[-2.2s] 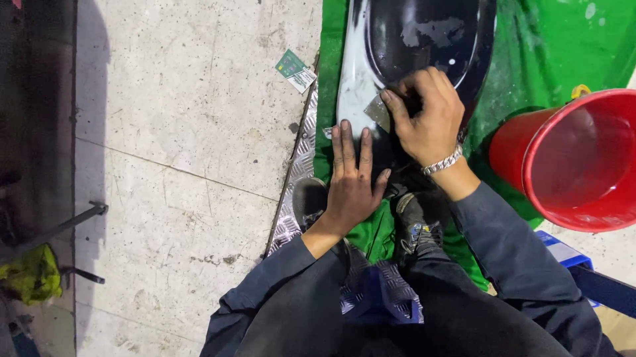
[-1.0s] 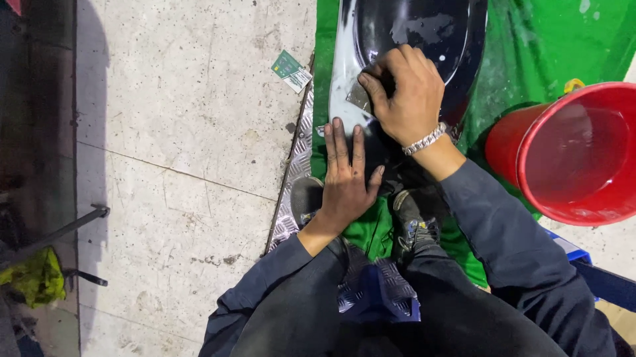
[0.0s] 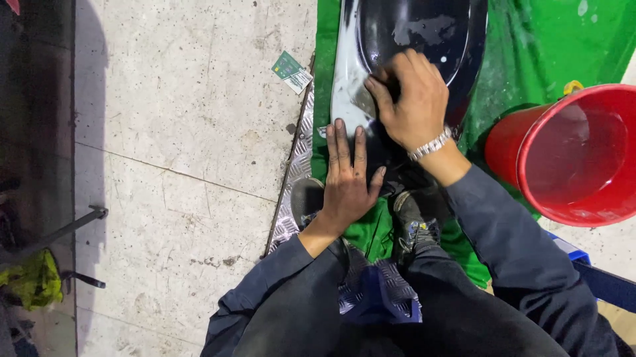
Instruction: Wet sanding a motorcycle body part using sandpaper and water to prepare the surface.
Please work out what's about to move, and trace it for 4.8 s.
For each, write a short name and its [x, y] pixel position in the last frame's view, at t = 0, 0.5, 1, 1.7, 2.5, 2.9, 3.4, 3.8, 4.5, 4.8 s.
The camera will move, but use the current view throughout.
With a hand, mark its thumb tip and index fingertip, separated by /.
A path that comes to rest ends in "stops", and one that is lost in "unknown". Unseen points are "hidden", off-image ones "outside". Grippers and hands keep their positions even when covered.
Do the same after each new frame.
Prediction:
small grey sandpaper piece: [365, 100] [369, 107] [371, 108] [394, 142] [377, 112] [366, 99] [364, 100] [368, 109] [364, 93] [399, 144]
glossy black motorcycle body panel: [410, 53] [410, 53] [410, 53] [410, 53] [431, 54] [431, 51] [434, 51] [435, 54] [438, 53] [440, 55]
left hand: [384, 168]/[358, 129] [384, 167]/[360, 129] [384, 169]/[359, 130] [378, 164]/[352, 127] [386, 100]/[379, 85] [373, 87]/[365, 82] [371, 87]/[362, 83] [372, 87]/[360, 85] [369, 74]/[358, 73] [414, 137]/[407, 134]
right hand: [371, 78]/[388, 81] [375, 82]/[393, 85] [377, 84]/[393, 87] [399, 130]/[415, 132] [403, 138]/[406, 125] [400, 139]/[403, 126] [398, 139]/[402, 123] [395, 142]/[400, 125] [395, 146]/[402, 128] [414, 149]/[421, 130]

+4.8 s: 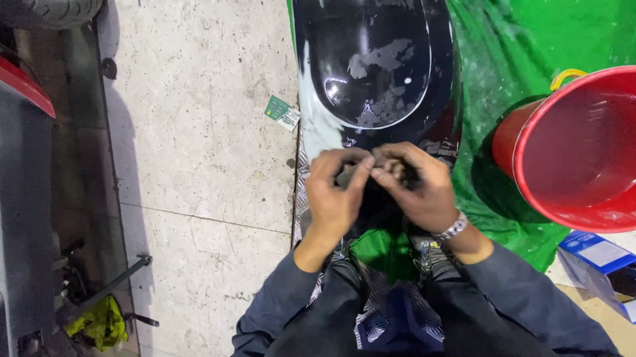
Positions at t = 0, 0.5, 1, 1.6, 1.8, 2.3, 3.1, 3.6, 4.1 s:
small grey sandpaper piece: [360, 169] [584, 135] [570, 168] [370, 144] [373, 144] [388, 140] [410, 145] [444, 98] hidden
left hand: [372, 160]/[366, 158] [396, 189]/[395, 172] [395, 194]/[397, 177] [379, 190]/[383, 180] [344, 186]/[338, 175] [362, 175]/[342, 160] [358, 174]/[339, 162] stops
right hand: [376, 171]/[380, 151] [612, 152]/[620, 137] [556, 179]/[570, 174] [384, 150]/[379, 136] [382, 156]/[368, 142] [378, 199]/[368, 153] [365, 196]/[393, 142] [401, 143]/[434, 94] [413, 49]/[439, 8]

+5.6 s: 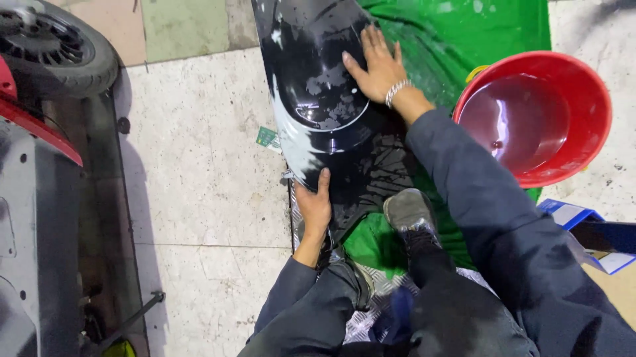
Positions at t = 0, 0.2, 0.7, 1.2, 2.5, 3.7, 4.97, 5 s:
right hand: [346, 62]/[366, 34] [347, 137]/[368, 95] [346, 65]/[364, 39] [346, 166]/[369, 124] [345, 150]/[366, 113] [351, 159]/[372, 121] [356, 165]/[370, 122] [357, 165]/[370, 122]

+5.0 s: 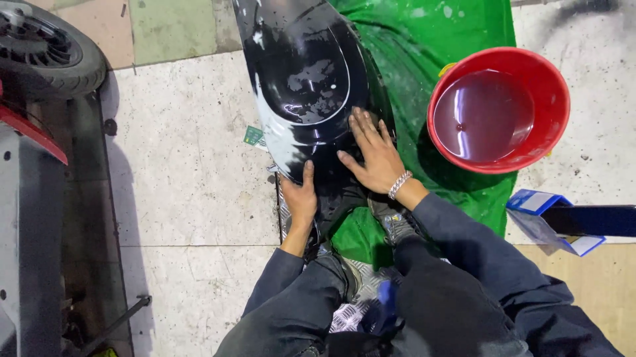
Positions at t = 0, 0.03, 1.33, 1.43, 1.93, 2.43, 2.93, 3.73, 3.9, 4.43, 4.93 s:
small grey sandpaper piece: [364, 119] [364, 119] [370, 97] [369, 100] [368, 114] [362, 120] [364, 101] [362, 110] [361, 112] [360, 118] hidden
glossy black motorcycle body panel: [318, 91] [318, 91] [320, 95] [321, 96] [322, 96] stops
left hand: [314, 162]/[299, 165] [314, 162]/[299, 165] [321, 168]/[308, 170] [321, 168]/[309, 170] [322, 168]/[310, 171] [322, 169]/[309, 170] [322, 170]/[310, 173] [321, 173]/[309, 174] [323, 172]/[307, 171] [323, 175]/[309, 171] [323, 170]/[312, 174]
right hand: [339, 157]/[350, 116] [340, 157]/[350, 116] [350, 123]/[362, 96] [343, 128]/[360, 100] [354, 147]/[368, 117] [338, 159]/[356, 122] [338, 141]/[357, 102] [342, 94]/[358, 63] [337, 134]/[361, 96] [322, 158]/[350, 118] [336, 104]/[360, 73]

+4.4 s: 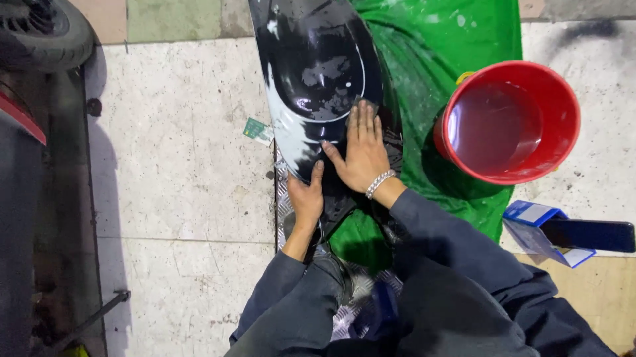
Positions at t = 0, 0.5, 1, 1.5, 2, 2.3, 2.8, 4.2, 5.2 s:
right hand: [323, 145]/[354, 107] [341, 90]/[366, 61] [347, 85]/[368, 55] [338, 134]/[361, 99] [341, 49]/[357, 28] [340, 111]/[362, 77] [340, 105]/[359, 74] [341, 49]/[356, 30] [347, 84]/[364, 56]

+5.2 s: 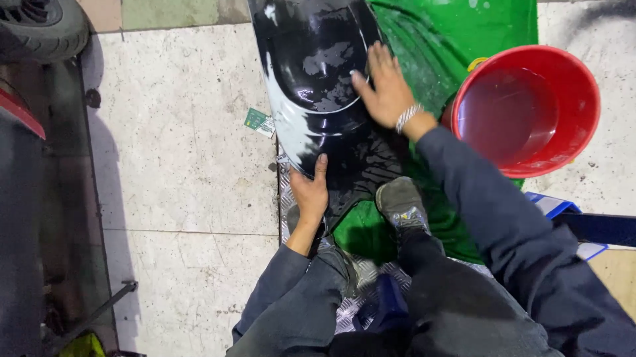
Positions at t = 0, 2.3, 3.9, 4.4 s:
small grey sandpaper piece: hidden [375, 110] hidden [343, 122]
glossy black motorcycle body panel: [331, 78] [341, 109] [340, 110] [336, 111]
right hand: [354, 79]/[373, 48] [336, 151]/[362, 113] unknown

